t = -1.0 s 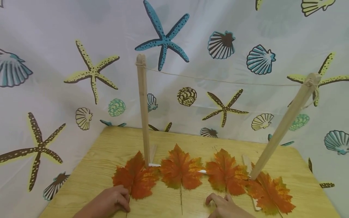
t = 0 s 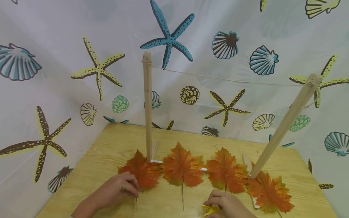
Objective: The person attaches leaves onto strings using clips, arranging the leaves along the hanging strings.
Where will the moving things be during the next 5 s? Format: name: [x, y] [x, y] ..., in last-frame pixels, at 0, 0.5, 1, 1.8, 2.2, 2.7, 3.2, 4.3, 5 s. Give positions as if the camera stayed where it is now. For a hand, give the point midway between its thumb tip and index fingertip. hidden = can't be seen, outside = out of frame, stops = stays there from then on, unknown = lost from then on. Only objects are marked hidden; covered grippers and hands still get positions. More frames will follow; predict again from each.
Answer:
orange maple leaf: [142, 171] [142, 172] [148, 175] [156, 173] [151, 179] [152, 185] [157, 182] [155, 171] [161, 151]
yellow clothespin: [210, 210] [208, 205] [206, 203] [203, 187] [197, 181] [199, 174] [194, 165] [184, 132] [177, 107]
left hand: [134, 187] [136, 185] [142, 185] [149, 179] [155, 170] [157, 165] [157, 156] [156, 141] [158, 123]
right hand: [192, 200] [192, 197] [192, 195] [190, 182] [185, 174] [185, 165] [181, 159] [172, 127] [166, 105]

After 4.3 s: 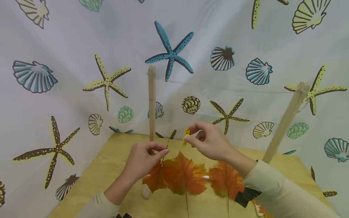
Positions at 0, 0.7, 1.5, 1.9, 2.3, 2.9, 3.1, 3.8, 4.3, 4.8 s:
orange maple leaf: [159, 176] [164, 156] [168, 136] [168, 129] [167, 125] [168, 121] [168, 121] [167, 124] stops
yellow clothespin: [187, 136] [179, 113] [174, 97] [172, 87] [171, 80] [171, 76] [171, 76] [169, 79] [170, 80] [169, 83]
left hand: [160, 147] [161, 129] [162, 113] [161, 105] [161, 100] [162, 94] [162, 94] [161, 96] stops
right hand: [175, 133] [169, 111] [165, 96] [163, 87] [162, 81] [162, 76] [162, 75] [160, 78] stops

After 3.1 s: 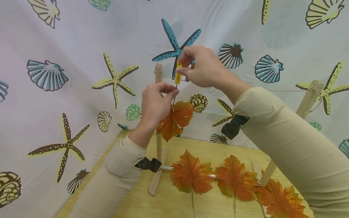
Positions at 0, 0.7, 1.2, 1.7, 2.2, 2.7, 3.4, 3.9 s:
orange maple leaf: [175, 119] [173, 122] [172, 122] [173, 124] [175, 128] [173, 128] [173, 124] [173, 124]
yellow clothespin: [178, 74] [176, 77] [177, 78] [176, 81] [175, 84] stops
left hand: [169, 93] [167, 95] [167, 95] [168, 96] [167, 99] [164, 101] [159, 108] [159, 115]
right hand: [169, 74] [167, 77] [167, 78] [166, 79] [169, 81] [178, 83] [187, 95] [191, 107]

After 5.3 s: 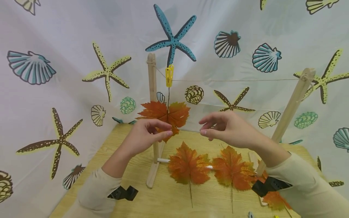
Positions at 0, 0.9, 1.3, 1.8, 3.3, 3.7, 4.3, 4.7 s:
left hand: [163, 129] [161, 134] [165, 139] [166, 143] [180, 163] [180, 167] [183, 173] [183, 176]
right hand: [189, 127] [188, 140] [190, 145] [194, 155] [201, 174] [206, 177] [209, 181] [210, 182]

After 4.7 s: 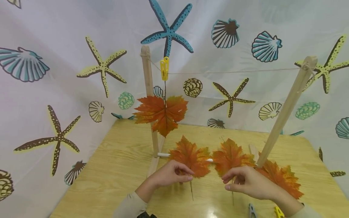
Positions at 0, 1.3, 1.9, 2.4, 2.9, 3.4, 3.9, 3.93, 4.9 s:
left hand: [182, 170] [185, 175] [185, 178] [184, 180] [184, 182] [183, 178] [183, 181] [183, 181] [185, 177]
right hand: [209, 176] [228, 187] [234, 190] [237, 199] [238, 202] [232, 201] [228, 195] [228, 196] [231, 199]

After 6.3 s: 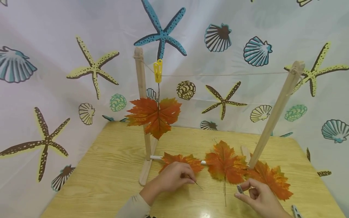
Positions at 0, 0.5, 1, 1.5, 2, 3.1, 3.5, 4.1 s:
orange maple leaf: [181, 163] [183, 163] [177, 174] [174, 180] [179, 177] [188, 168] [190, 164] [192, 154]
gray-blue clothespin: [240, 190] [236, 190] [232, 188] [227, 182] [226, 174] [217, 149] [215, 141] [211, 129]
left hand: [184, 175] [188, 176] [189, 174] [189, 170] [188, 157] [187, 141] [187, 137] [188, 129]
right hand: [222, 183] [218, 183] [214, 182] [211, 178] [211, 167] [203, 143] [202, 135] [200, 124]

